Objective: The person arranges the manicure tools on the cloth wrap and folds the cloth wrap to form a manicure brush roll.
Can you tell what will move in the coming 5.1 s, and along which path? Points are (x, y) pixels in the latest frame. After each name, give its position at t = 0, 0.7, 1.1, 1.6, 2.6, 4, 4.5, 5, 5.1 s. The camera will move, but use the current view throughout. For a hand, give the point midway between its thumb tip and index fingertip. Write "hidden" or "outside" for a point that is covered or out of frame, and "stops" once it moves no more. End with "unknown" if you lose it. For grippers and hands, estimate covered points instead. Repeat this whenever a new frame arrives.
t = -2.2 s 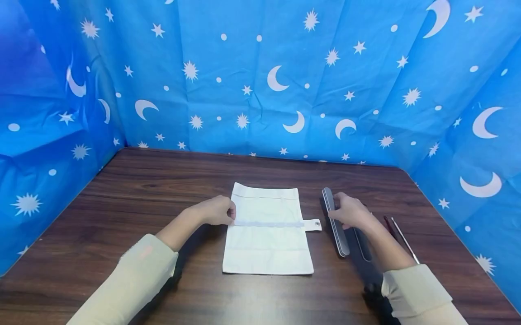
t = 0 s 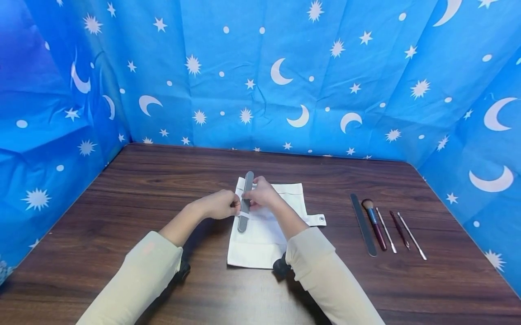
gray nail buffer: (246, 202) (245, 205) (245, 209) (244, 213) stops
black nail file: (363, 224) (363, 224) (363, 224) (363, 224) (363, 224) (353, 215) (308, 188) (273, 180) (271, 182)
left hand: (241, 213) (242, 212) (242, 212) (241, 213) (256, 217) stops
right hand: (252, 189) (254, 188) (252, 195) (260, 194) (372, 209) (354, 211) (309, 187) (276, 179) (273, 181)

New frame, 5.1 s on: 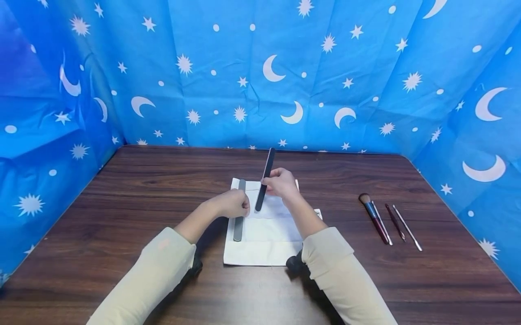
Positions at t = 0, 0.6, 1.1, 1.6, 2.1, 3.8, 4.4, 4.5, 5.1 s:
black nail file: (265, 180) (259, 190) (256, 200) (255, 202) (255, 209) stops
red-handled dusting brush: (373, 218) (373, 218) (373, 218) (373, 218) (373, 218) (375, 217) (369, 208) (368, 207) (305, 197)
left hand: (249, 214) (251, 212) (252, 212) (250, 212) (251, 212) (267, 215) stops
right hand: (269, 178) (262, 189) (260, 198) (262, 194) (263, 202) (376, 212) unknown

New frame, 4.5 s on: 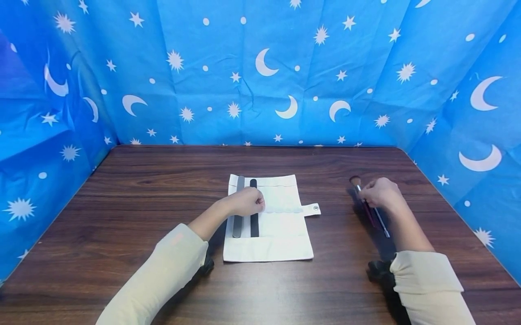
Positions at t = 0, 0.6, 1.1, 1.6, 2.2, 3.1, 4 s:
red-handled dusting brush: (363, 200) (301, 192) (282, 200) (276, 180) (271, 191) (271, 207) (273, 208)
right hand: (364, 198) (315, 174) (286, 202) (279, 181) (276, 192) (274, 197) (336, 181)

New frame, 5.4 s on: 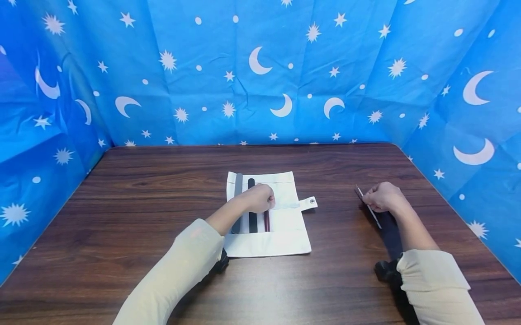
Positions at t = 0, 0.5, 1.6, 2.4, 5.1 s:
silver cuticle pusher: hidden (329, 184) (278, 193) (278, 200) (282, 211)
dark red cuticle trimmer: (387, 210) (387, 210) (387, 210) (387, 210) (370, 193)

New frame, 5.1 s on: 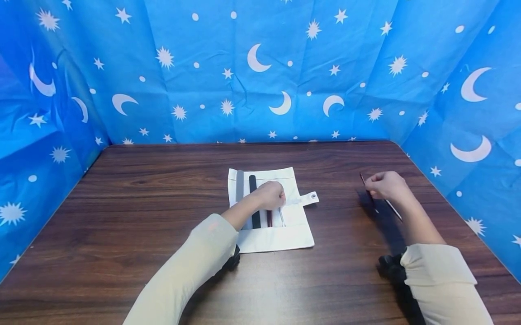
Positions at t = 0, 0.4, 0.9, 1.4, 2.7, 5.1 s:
dark red cuticle trimmer: (369, 193) (324, 172) (291, 175) (289, 184) (287, 196) (289, 211)
right hand: (366, 184) (330, 166) (297, 170) (294, 179) (291, 185) unknown

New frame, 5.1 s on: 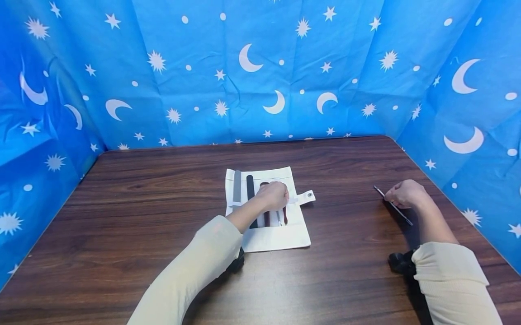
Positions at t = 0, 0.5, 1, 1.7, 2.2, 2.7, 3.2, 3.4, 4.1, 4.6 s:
slim silver manicure tool: hidden (371, 185) (317, 166) (291, 179) (291, 193) (291, 195) (292, 203) stops
left hand: (288, 200) (288, 200) (287, 199) (287, 198) (287, 198) (287, 198) (287, 197) (286, 197) (261, 166) (235, 168)

